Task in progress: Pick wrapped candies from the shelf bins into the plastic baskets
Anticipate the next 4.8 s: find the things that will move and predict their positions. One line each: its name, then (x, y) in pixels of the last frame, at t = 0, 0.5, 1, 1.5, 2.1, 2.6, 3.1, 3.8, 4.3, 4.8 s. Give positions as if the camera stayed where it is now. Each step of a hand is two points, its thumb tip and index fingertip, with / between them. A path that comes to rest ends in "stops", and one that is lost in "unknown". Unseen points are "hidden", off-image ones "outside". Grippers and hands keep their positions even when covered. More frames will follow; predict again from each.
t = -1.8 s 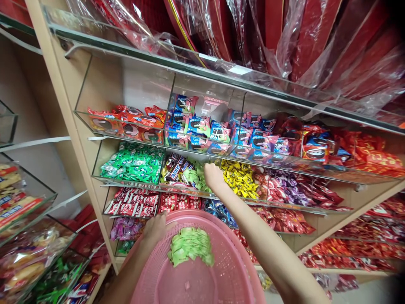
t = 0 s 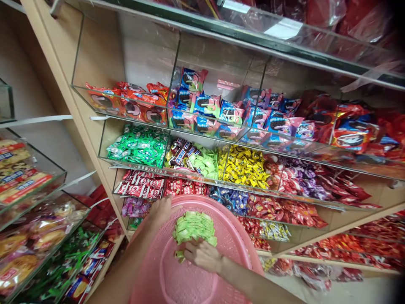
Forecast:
handful of light green candies: (182, 253) (186, 257) (186, 258) (182, 256) (177, 254) (174, 253) (181, 262) (180, 267) (181, 233) hidden
right hand: (188, 256)/(186, 256) (199, 268)/(189, 248) (200, 262)/(195, 253) unknown

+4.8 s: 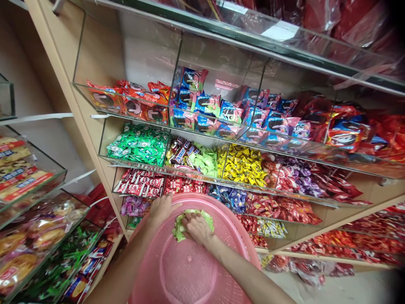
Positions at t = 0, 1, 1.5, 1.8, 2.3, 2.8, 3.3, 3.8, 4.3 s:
pink plastic basket: (193, 253) (192, 252) (192, 252) (192, 252) (193, 251) (193, 248) (194, 245) (194, 236) (195, 238)
right hand: (183, 232)/(184, 223) (185, 225)/(189, 220) (188, 232)/(190, 223) (189, 230)/(191, 223) (186, 230)/(190, 222) (200, 169)/(202, 168) (201, 154)/(201, 154) (209, 161)/(203, 155) (210, 163)/(205, 162)

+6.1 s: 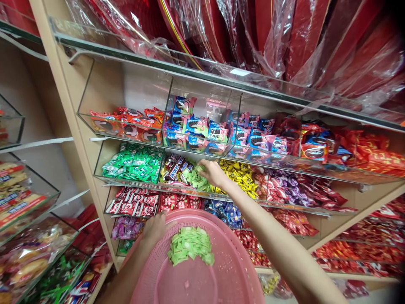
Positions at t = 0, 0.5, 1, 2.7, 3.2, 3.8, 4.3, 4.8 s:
pink plastic basket: (192, 269) (191, 277) (190, 281) stops
handful of light green candies: (199, 169) (186, 253) (183, 281) (183, 286) (181, 289) (175, 283) (180, 284) (194, 237)
right hand: (200, 173)/(197, 167) (186, 264)/(180, 256) (186, 292)/(176, 274) (186, 298)/(183, 277) (182, 290)/(181, 278) (184, 292)/(180, 280) (184, 289)/(181, 280) (198, 243)/(194, 242)

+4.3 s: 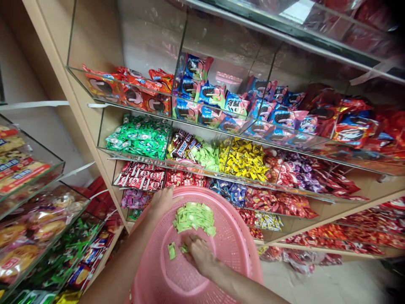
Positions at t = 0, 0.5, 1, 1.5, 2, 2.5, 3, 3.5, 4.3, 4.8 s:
handful of light green candies: (184, 248) (198, 212) hidden hidden hidden hidden hidden hidden hidden hidden
small bunch of light green candies: (171, 251) (171, 251) (171, 251) (171, 251) (171, 251) (171, 251) (172, 249) (184, 240) (201, 228) (202, 229)
right hand: (188, 252)/(185, 245) (202, 217)/(198, 215) (195, 221)/(194, 217) (199, 221)/(196, 213) (197, 221)/(196, 210) (189, 229)/(192, 218) (171, 253)/(175, 246) unknown

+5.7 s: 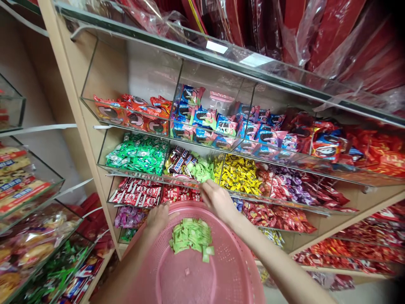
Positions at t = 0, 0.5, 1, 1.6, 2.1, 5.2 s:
pink plastic basket: (192, 260) (192, 252) (191, 250) stops
right hand: (201, 191)/(199, 192) (201, 169)/(186, 165) (201, 168)/(188, 165) (199, 166)/(190, 165) (199, 165)/(194, 168) unknown

